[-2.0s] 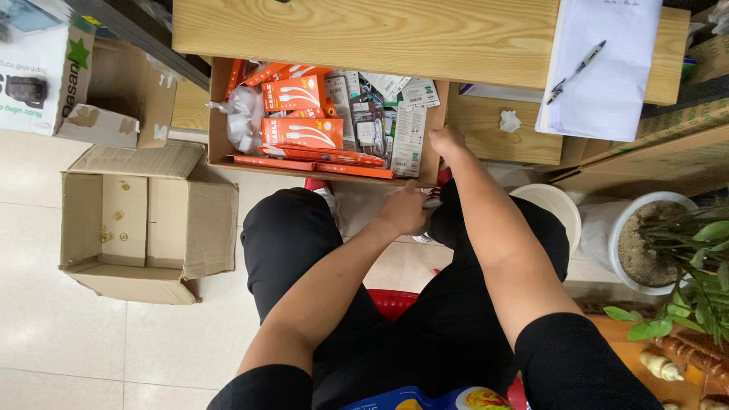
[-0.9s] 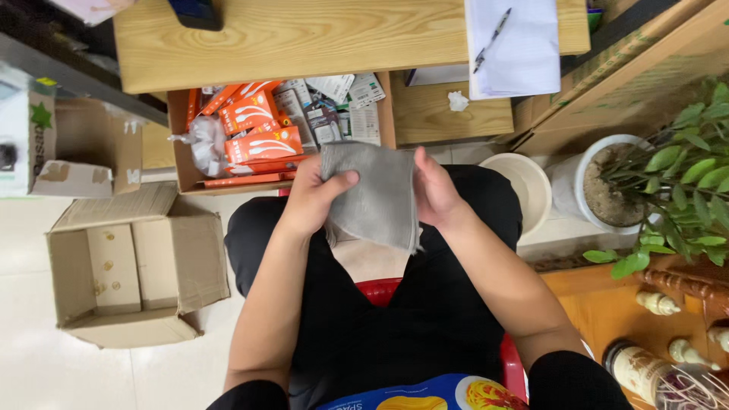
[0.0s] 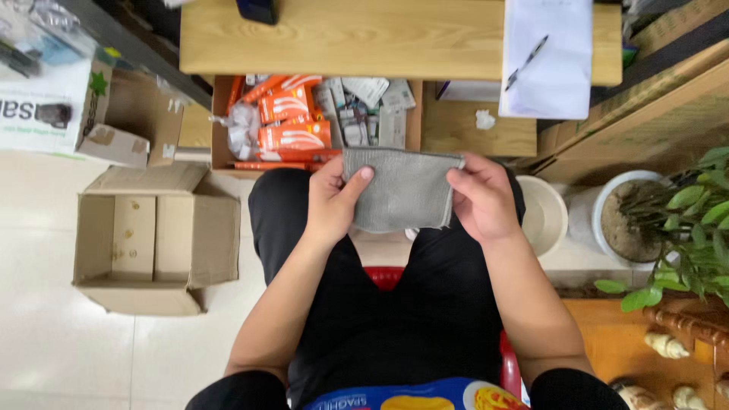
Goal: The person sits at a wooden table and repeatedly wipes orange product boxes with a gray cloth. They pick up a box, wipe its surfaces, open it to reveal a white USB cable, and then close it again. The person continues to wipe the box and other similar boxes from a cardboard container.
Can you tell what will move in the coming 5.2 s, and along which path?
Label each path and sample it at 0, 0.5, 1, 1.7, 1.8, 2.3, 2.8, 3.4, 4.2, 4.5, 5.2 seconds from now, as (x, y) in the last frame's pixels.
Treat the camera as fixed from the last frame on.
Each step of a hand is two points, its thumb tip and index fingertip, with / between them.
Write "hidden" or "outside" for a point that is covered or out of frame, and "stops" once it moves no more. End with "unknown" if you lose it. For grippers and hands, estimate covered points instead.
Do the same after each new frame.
gray cloth: (401, 189) (443, 193) (457, 149) (448, 143) (448, 145) (451, 147) (451, 143) (456, 152) (468, 67) (474, 60) (455, 52)
orange cable box: hidden hidden hidden hidden hidden hidden (322, 162) (320, 145) (387, 109) (398, 114) (385, 127)
orange cable box: (295, 136) (295, 136) (295, 136) (303, 139) (303, 139) (308, 136) (307, 134) (321, 130) (314, 109) stops
left hand: (370, 172)/(370, 174) (349, 207)/(348, 200) (343, 198)/(335, 196) (322, 166)/(338, 143) (323, 161)/(334, 139) (321, 180)/(325, 161) (321, 170)/(329, 165) (320, 161)/(313, 145) (379, 100)/(365, 81) (393, 108)/(379, 92) (367, 111)/(370, 82)
right hand: (448, 178)/(441, 163) (470, 184)/(451, 182) (502, 152)/(480, 146) (497, 148)/(474, 144) (497, 150)/(472, 147) (496, 149)/(474, 146) (496, 147)/(473, 144) (493, 151)/(473, 147) (499, 68)/(483, 68) (504, 65)/(487, 66) (485, 85)/(519, 87)

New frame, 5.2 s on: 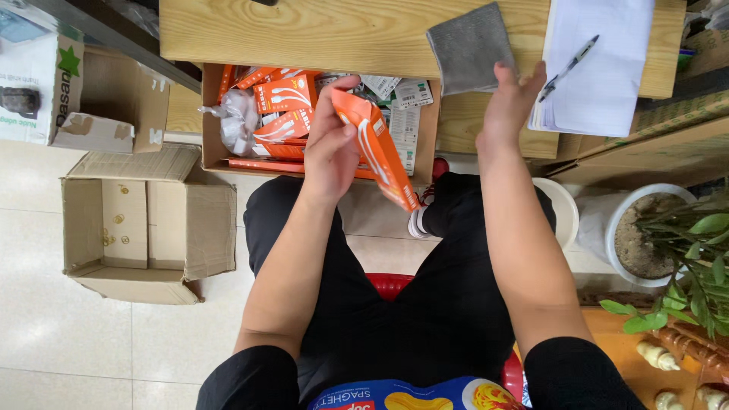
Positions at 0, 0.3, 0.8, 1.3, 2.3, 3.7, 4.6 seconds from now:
orange cable box: (377, 149) (382, 159) (396, 169) (392, 177) (382, 183) (389, 160) (400, 145)
left hand: (354, 134)/(355, 89) (372, 133)/(368, 92) (374, 137)/(420, 114) (364, 139)/(410, 131) (391, 144)/(399, 144) (400, 129)/(385, 109) (424, 157)/(395, 107)
right hand: (502, 70)/(543, 67) (398, 146)/(393, 101) (402, 147)/(415, 106) (410, 146)/(417, 126) (405, 163)/(412, 147) (415, 133)/(424, 118) (405, 145)/(415, 121)

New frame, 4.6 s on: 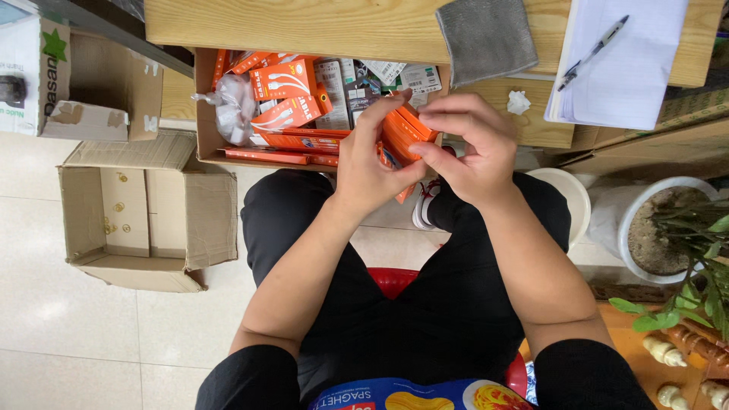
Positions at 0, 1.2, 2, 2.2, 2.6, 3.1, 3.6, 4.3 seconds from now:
left hand: (430, 157)/(398, 103) (427, 149)/(402, 109) (415, 162)/(407, 108) (413, 161)/(407, 106) (412, 160)/(417, 107) (413, 153)/(422, 107) (416, 151)/(419, 109) (419, 149)/(412, 104)
right hand: (409, 146)/(420, 120) (437, 122)/(448, 110) (436, 136)/(433, 117) (430, 132)/(425, 124) (452, 116)/(445, 105) (443, 107)/(443, 106) (439, 109)/(443, 107) (431, 120)/(444, 107)

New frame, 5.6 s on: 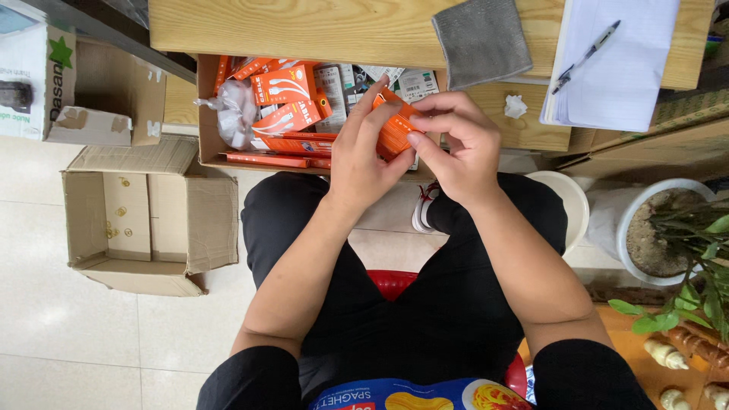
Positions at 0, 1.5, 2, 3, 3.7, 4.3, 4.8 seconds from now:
orange cable box: (393, 128) (394, 149) (395, 185) (390, 180) (396, 175) (395, 163) (392, 168)
left hand: (411, 145)/(398, 111) (388, 158)/(376, 93) (392, 146)/(406, 120) (392, 135)/(390, 130) (400, 148)/(399, 132) (403, 143)/(400, 122) (404, 134)/(404, 124)
right hand: (412, 135)/(413, 130) (409, 152)/(412, 121) (409, 141)/(412, 116) (406, 141)/(412, 123) (418, 140)/(422, 128) (410, 139)/(415, 120) (408, 135)/(411, 127)

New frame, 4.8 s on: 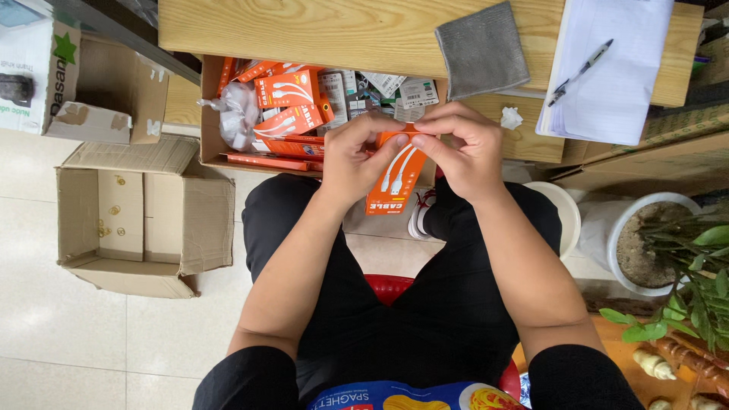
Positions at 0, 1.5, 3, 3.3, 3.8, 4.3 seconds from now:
orange cable box: (396, 171) (398, 147) (404, 159) (393, 184) (392, 192) (393, 192)
left hand: (409, 138)/(410, 128) (399, 132)/(390, 103) (400, 163)/(390, 104) (373, 162)/(403, 109) (364, 137)/(407, 127) (376, 140)/(418, 132)
right hand: (413, 140)/(416, 132) (410, 151)/(425, 110) (407, 155)/(415, 123) (404, 155)/(406, 123) (412, 154)/(408, 141) (415, 142)/(422, 134)

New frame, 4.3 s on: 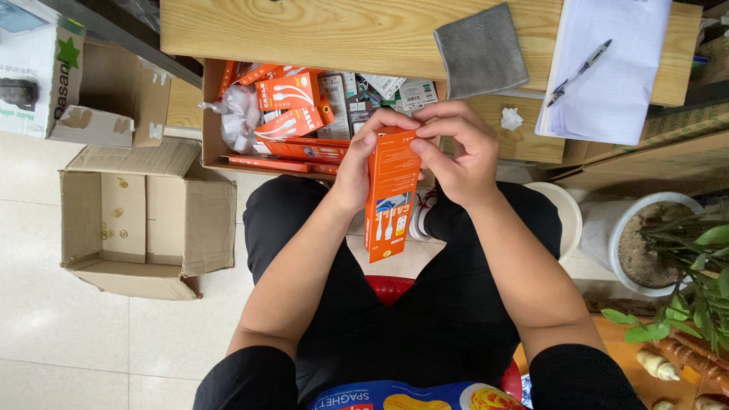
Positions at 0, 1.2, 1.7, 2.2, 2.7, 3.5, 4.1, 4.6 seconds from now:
gray cloth: (481, 51) (481, 51) (481, 51) (481, 54) (480, 86) (408, 128) (418, 126) (426, 113)
orange cable box: (392, 192) (388, 184) (384, 181) (373, 186) (370, 168) (368, 188) (373, 183) (380, 163)
left hand: (375, 140)/(417, 133) (398, 155)/(420, 126) (382, 141)/(405, 127) (340, 125)/(375, 122) (382, 145)/(397, 120) (411, 173)/(396, 131) (405, 169)/(398, 141) (410, 153)/(409, 120)
right hand: (413, 143)/(420, 135) (422, 141)/(422, 136) (490, 80)/(492, 71) (487, 74)/(488, 81) (469, 95)/(486, 71) (426, 172)/(408, 144) (433, 152)/(414, 132) (425, 132)/(422, 117)

